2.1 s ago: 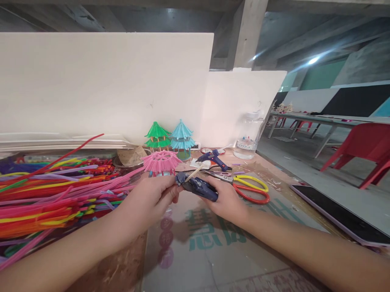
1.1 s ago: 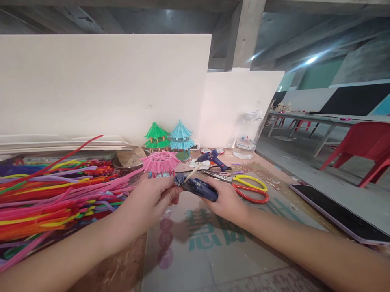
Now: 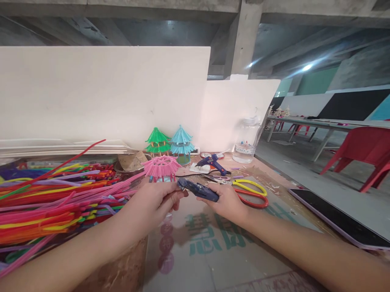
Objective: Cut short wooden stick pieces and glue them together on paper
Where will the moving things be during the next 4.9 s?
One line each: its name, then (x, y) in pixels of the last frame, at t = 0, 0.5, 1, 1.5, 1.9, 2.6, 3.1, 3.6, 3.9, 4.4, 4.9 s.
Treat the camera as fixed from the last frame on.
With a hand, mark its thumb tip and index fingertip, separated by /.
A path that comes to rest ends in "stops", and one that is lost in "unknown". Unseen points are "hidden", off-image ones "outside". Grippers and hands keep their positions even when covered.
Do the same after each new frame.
dark blue cutter: (199, 190) (192, 257) (184, 250) (185, 249) (184, 248) (184, 248) (183, 248) (195, 259) (191, 255) stops
left hand: (179, 192)/(176, 209) (184, 195)/(183, 203) (223, 188)/(224, 180) (251, 176)/(259, 172) (193, 188)/(200, 190) (209, 183)/(210, 175) (184, 191)/(188, 194) (211, 199)/(221, 205) (210, 191)/(218, 193) (182, 190)/(186, 191) (181, 188)/(184, 192)
right hand: (197, 197)/(198, 192) (198, 240)/(189, 231) (197, 243)/(186, 226) (196, 243)/(187, 227) (195, 239)/(185, 225) (196, 241)/(185, 224) (195, 240)/(186, 224) (195, 251)/(188, 238) (195, 249)/(185, 233) (195, 247)/(183, 233) (195, 245)/(186, 233)

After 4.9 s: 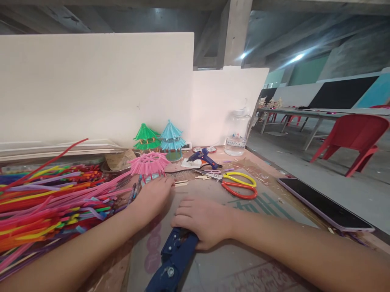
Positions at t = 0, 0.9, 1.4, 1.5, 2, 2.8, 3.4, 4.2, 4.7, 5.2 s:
dark blue cutter: (177, 255) (187, 185) (187, 186) (186, 186) (184, 191) stops
thin wooden stick: (180, 185) (161, 168) (166, 173) (171, 177) (176, 183) (176, 181) (173, 180) (175, 179) stops
left hand: (170, 187)/(172, 190) (156, 185)/(160, 190) (156, 188)/(162, 192) (156, 190)/(161, 197) (157, 195)/(155, 209) (157, 195)/(159, 205) (160, 196)/(159, 205) (162, 196)/(162, 207) stops
right hand: (183, 243)/(173, 232) (182, 193)/(180, 184) (182, 194)/(178, 180) (183, 194)/(179, 179) (186, 198)/(181, 183) (190, 200)/(181, 186) (192, 199)/(185, 191) stops

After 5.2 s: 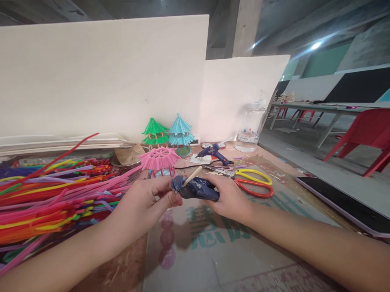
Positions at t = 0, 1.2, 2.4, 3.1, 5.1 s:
dark blue cutter: (196, 188) (196, 186) (197, 185) (187, 224) hidden
thin wooden stick: (191, 177) (188, 171) (186, 171) (186, 190) hidden
left hand: (177, 191)/(178, 203) (179, 190)/(176, 203) (187, 192)/(181, 202) (182, 191)/(188, 194) (206, 167)/(213, 167)
right hand: (204, 195)/(197, 184) (206, 193)/(204, 192) (197, 191)/(210, 190) (198, 212)/(198, 206) unknown

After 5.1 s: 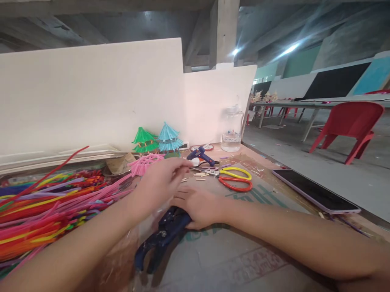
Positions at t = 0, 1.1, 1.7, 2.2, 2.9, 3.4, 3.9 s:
dark blue cutter: hidden (173, 229) (187, 176) (186, 178) (185, 181) stops
thin wooden stick: hidden (176, 177) (160, 159) (170, 170) (173, 172) stops
left hand: (187, 170)/(195, 170) (162, 182)/(167, 181) (151, 172)/(157, 181) (159, 181)/(157, 195) (158, 184)/(157, 196) (159, 184)/(161, 195) (159, 185)/(161, 198)

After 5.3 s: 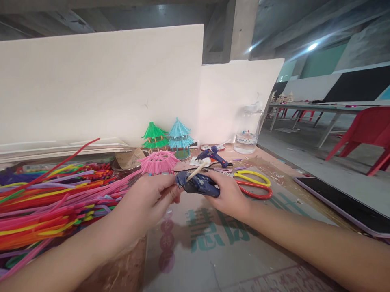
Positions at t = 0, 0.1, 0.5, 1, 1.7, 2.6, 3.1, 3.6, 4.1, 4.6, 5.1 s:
dark blue cutter: (199, 183) (199, 183) (199, 183) (198, 181) (198, 180) (193, 178) (195, 173) (188, 195) (195, 168) (186, 176) (190, 170)
thin wooden stick: (195, 172) (195, 172) (195, 171) (192, 168) (189, 166) (180, 162) (178, 156) hidden hidden hidden hidden
short wooden stick piece: hidden hidden hidden hidden hidden hidden hidden (187, 261) (191, 279) (200, 221) (203, 217)
left hand: (177, 186)/(177, 202) (176, 186)/(177, 202) (177, 187)/(177, 201) (180, 184)/(176, 202) (180, 184)/(176, 199) (183, 181)/(180, 166) (172, 175)/(173, 189) (176, 192)/(174, 198) (178, 267)/(186, 260) (207, 277)/(210, 259) (195, 219)/(196, 224)
right hand: (205, 190)/(195, 178) (205, 191)/(196, 179) (205, 191)/(197, 181) (204, 188)/(198, 182) (203, 185)/(205, 186) (195, 188)/(199, 180) (194, 185)/(204, 184) (194, 198)/(195, 187) (196, 181)/(199, 178) (192, 188)/(192, 175) (193, 184)/(195, 175)

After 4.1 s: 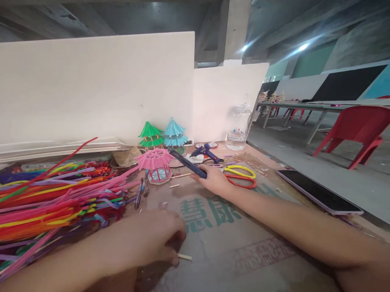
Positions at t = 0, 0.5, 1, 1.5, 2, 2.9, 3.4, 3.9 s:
dark blue cutter: (188, 164) (180, 172) (184, 166) (182, 168) (182, 170) (175, 223) (182, 238) (199, 164)
short wooden stick piece: (184, 257) (193, 210) (195, 207) outside (240, 270) hidden hidden hidden
left hand: (172, 247)/(180, 241) (197, 254)/(201, 240) (188, 208)/(188, 213) outside (234, 285)/(231, 278) (189, 182)/(188, 174) (191, 180)/(190, 171) unknown
right hand: (189, 175)/(192, 173) (185, 182)/(185, 170) (186, 178)/(188, 171) (186, 178)/(187, 170) (186, 181)/(185, 171) (188, 207)/(183, 194) (186, 228)/(180, 215) (192, 180)/(190, 172)

